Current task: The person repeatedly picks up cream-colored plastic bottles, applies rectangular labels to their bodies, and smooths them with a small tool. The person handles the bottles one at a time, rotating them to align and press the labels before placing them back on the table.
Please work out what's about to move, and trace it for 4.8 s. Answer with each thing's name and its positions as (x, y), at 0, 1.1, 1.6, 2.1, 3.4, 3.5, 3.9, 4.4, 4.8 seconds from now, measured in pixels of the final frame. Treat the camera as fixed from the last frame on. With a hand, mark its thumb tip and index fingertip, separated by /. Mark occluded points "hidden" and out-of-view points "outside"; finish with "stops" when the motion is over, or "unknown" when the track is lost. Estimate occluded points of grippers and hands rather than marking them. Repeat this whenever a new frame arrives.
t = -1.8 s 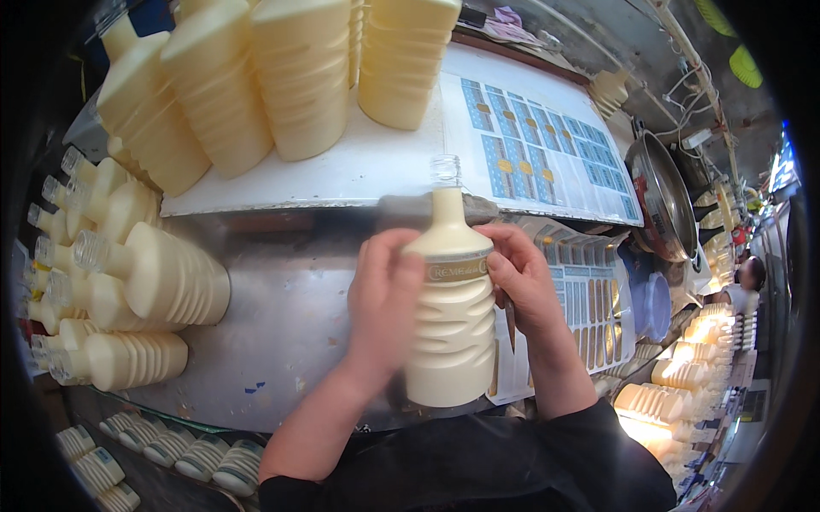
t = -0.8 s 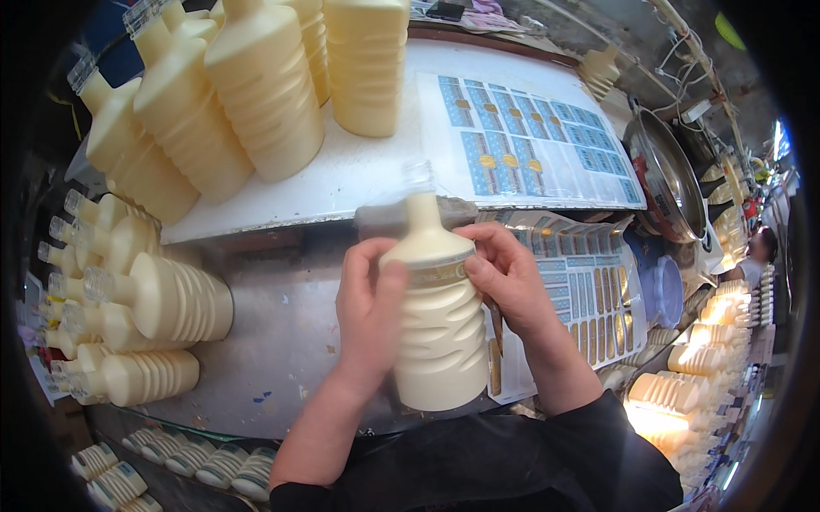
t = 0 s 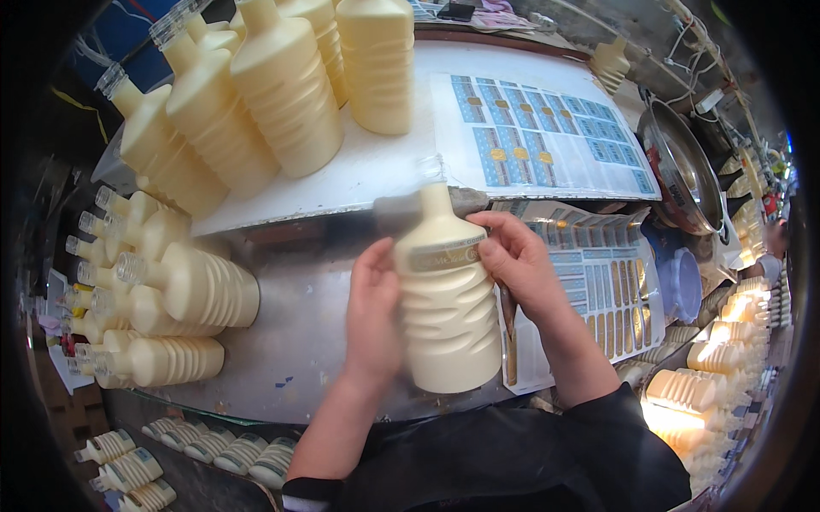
flat brown scraper: (507, 311) (529, 340) (508, 320) (495, 312) (497, 306) (497, 305) (469, 247) (431, 261) (454, 219)
left hand: (393, 271)/(390, 240) (468, 339)/(406, 275) (429, 288)/(382, 231) (385, 236)/(400, 230) (403, 235)/(410, 230) (401, 233)/(412, 229) (401, 258)/(397, 231) (392, 253)/(396, 234) (367, 249)/(397, 230)
right hand: (479, 241)/(469, 222) (496, 279)/(476, 281) (477, 250)/(468, 230) (459, 235)/(452, 229) (460, 238)/(462, 228) (463, 237)/(463, 226) (484, 237)/(478, 210) (466, 304)/(447, 287) (433, 330)/(414, 311)

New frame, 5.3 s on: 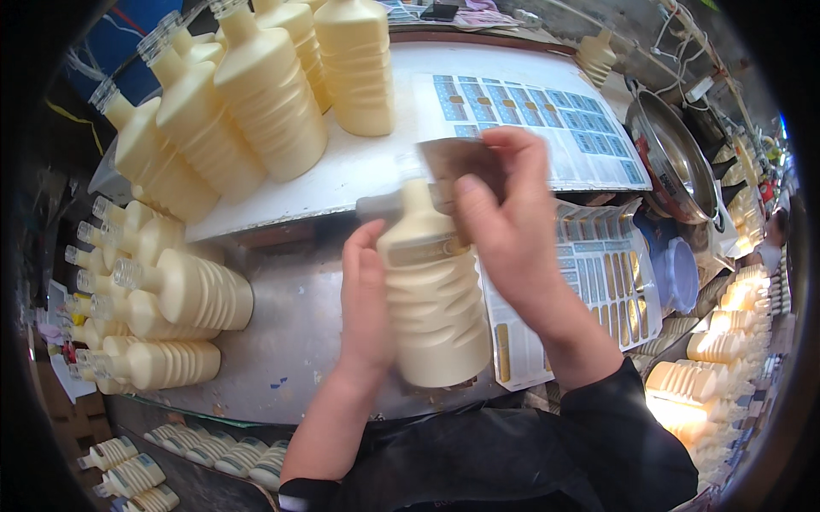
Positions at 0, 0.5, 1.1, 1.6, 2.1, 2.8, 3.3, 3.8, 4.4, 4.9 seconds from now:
flat brown scraper: (459, 164) (470, 188) (458, 198) (424, 193) (390, 196) (454, 204) (473, 190) (459, 198) (474, 288) (473, 290)
left hand: (366, 244)/(385, 227) (396, 237)/(391, 227) (398, 282)/(385, 256) (466, 316)/(409, 274) (469, 313)/(405, 272) (389, 245)/(388, 236) (402, 279)/(369, 236) (427, 295)/(373, 249) (382, 239)/(399, 249) (383, 244)/(395, 236)
right hand: (456, 189)/(470, 149) (474, 203)/(480, 162) (472, 208)/(480, 171) (439, 202)/(437, 166) (414, 213)/(406, 179) (464, 209)/(468, 168) (477, 200)/(484, 164) (470, 201)/(475, 164) (451, 236)/(474, 245) (452, 238)/(471, 249)

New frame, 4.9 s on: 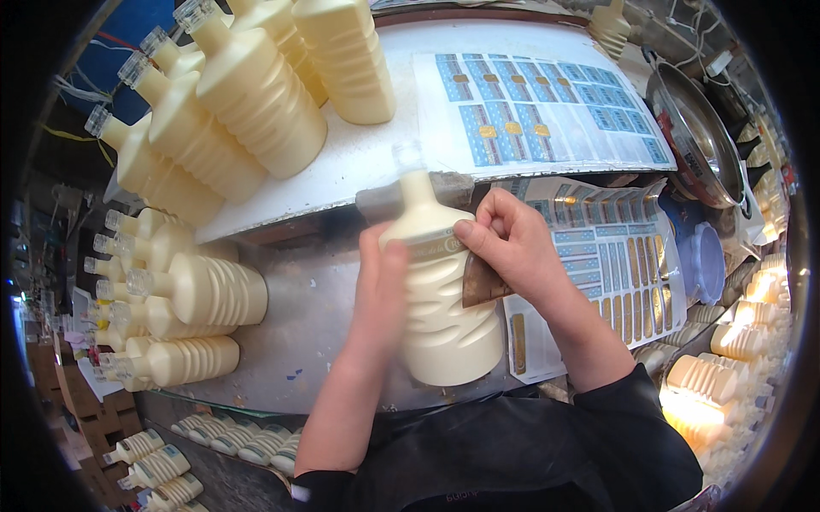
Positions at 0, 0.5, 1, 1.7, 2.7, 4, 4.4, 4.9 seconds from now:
cream ribbed bottle with gold label: (442, 289) (438, 291) (435, 249) (438, 283) (434, 282) (428, 275) (438, 278) (436, 275)
flat brown scraper: (483, 282) (416, 246) (433, 215) (456, 174) (465, 179) (536, 223) (565, 223) (553, 298)
blue label with gold emblem: (536, 132) (536, 132) (536, 132) (536, 132) (536, 132) (536, 132) (550, 156) (447, 372)
left hand: (387, 236)/(403, 225) (378, 246)/(387, 230) (329, 288)/(353, 244) (454, 304)/(374, 243) (444, 300)/(367, 242) (437, 338)/(376, 287) (467, 365)/(393, 310) (458, 368)/(386, 307)
right hand: (459, 227)/(482, 238) (443, 288)/(430, 265) (396, 297)/(392, 280) (461, 185)/(476, 154) (477, 181)/(493, 158) (544, 177)/(542, 144) (555, 184)/(553, 178) (499, 365)/(477, 363)

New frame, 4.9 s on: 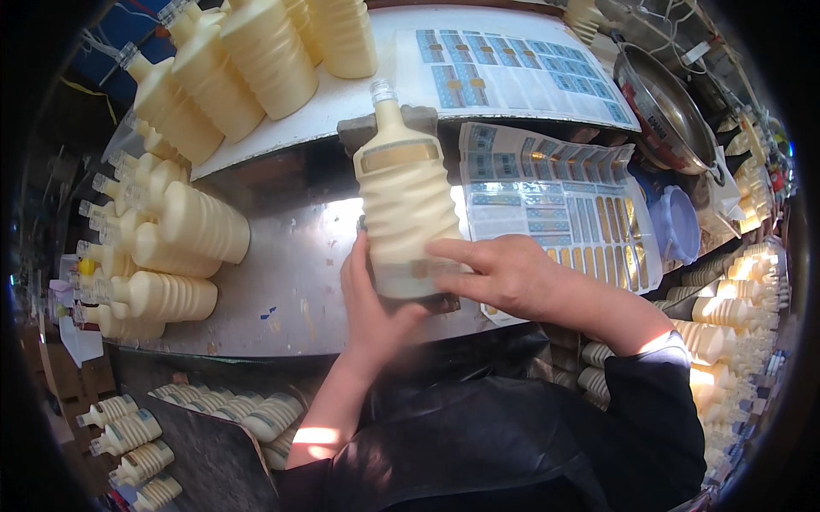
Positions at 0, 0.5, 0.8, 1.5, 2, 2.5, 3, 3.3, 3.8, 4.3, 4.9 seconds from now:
flat brown scraper: (519, 231) (503, 305) (480, 322) (484, 321) (484, 322) (485, 321) (485, 320) (484, 319) (484, 319) (485, 319) (504, 303)
left hand: (427, 295)/(359, 234) (396, 258)/(366, 228) (388, 256)/(366, 227) (387, 261)/(365, 230) (390, 263)/(364, 229) (378, 262)/(363, 227) (385, 267)/(368, 237) (384, 267)/(368, 236) (385, 267)/(369, 236) (386, 268)/(370, 236) (431, 283)/(380, 238)
right hand: (467, 288)/(444, 282) (484, 270)/(470, 247) (443, 262)/(443, 245) (446, 259)/(442, 243) (446, 261)/(442, 245) (449, 257)/(442, 241) (455, 254)/(442, 242) (454, 254)/(443, 242) (456, 253)/(442, 242) (457, 252)/(443, 242) (484, 236)/(463, 232)

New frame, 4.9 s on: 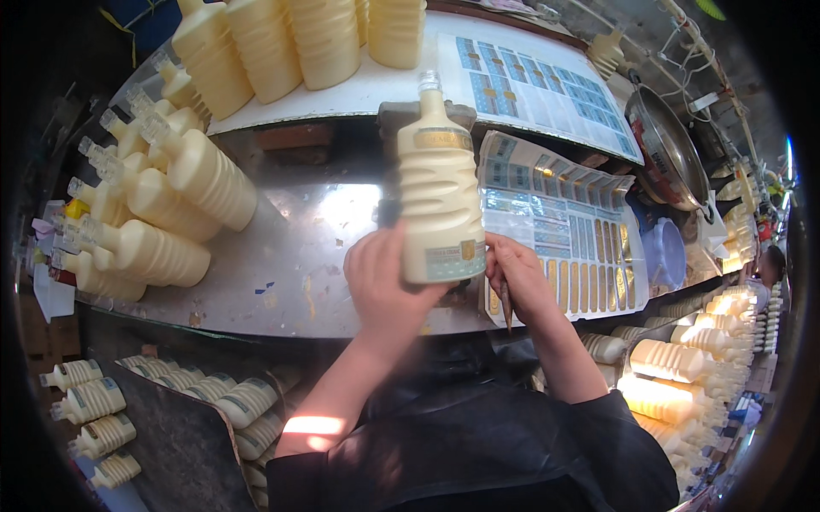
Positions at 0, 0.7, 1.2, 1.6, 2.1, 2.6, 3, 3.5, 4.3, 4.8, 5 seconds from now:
flat brown scraper: (506, 305) (502, 328) (487, 319) (488, 318) (472, 231) (482, 230) (490, 255) (497, 254) (495, 263) (494, 269) (464, 280)
blue label with gold emblem: (454, 259) (414, 264) (430, 265) (432, 263) (433, 263) (427, 262) (436, 266) (437, 261) (462, 258) (447, 261) (433, 263)
left hand: (443, 276)/(404, 221) (417, 278)/(383, 220) (400, 255)/(382, 224) unknown
right hand: (496, 238)/(474, 233) (489, 267)/(467, 235) (461, 255)/(457, 227) (463, 257)/(458, 231) (482, 253)/(480, 227) (487, 240)/(502, 205) (494, 257)/(506, 226) (494, 269)/(499, 243) (460, 316)/(453, 298) (497, 263)/(506, 242) (476, 276)/(485, 250)

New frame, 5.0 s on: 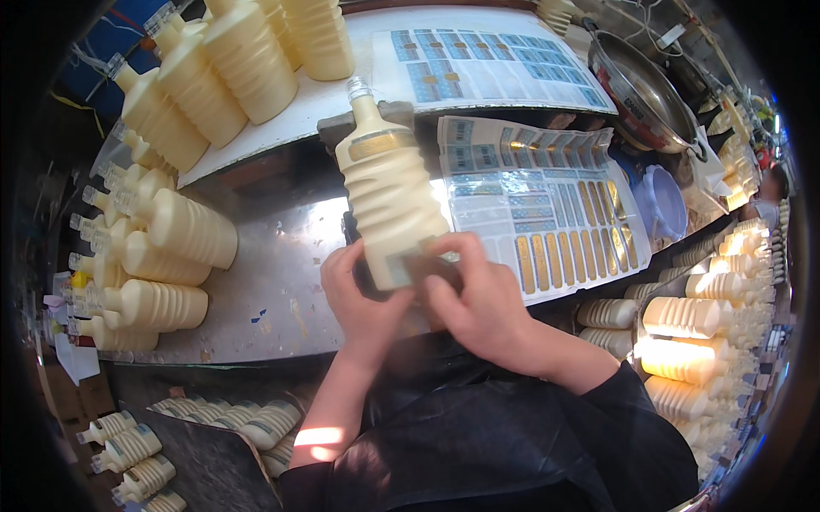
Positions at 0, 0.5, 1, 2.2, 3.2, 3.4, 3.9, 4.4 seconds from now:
cream ribbed bottle with gold label: (391, 200) (389, 200) (383, 195) (387, 202) (388, 198) (394, 200) (373, 262) (190, 493)
flat brown scraper: (432, 278) (431, 276) (405, 230) (454, 220) (417, 162) (427, 144) (463, 197) (377, 180)
blue label with gold emblem: (405, 265) (399, 270) (385, 270) (407, 268) (409, 265) (414, 270) (303, 402) (223, 490)
left hand: (411, 283)/(362, 243) (387, 257)/(349, 235) (360, 261)/(353, 236) (371, 270)/(354, 239) (322, 182)/(326, 164) (347, 149)/(353, 150) (380, 213)/(351, 191) (154, 498)/(155, 502)
right hand: (443, 272)/(448, 244) (448, 267)/(451, 241) (414, 235)/(418, 200) (461, 219)/(463, 190) (431, 152)/(428, 132) (433, 134)/(433, 117) (467, 201)/(462, 169) (378, 155)/(359, 134)

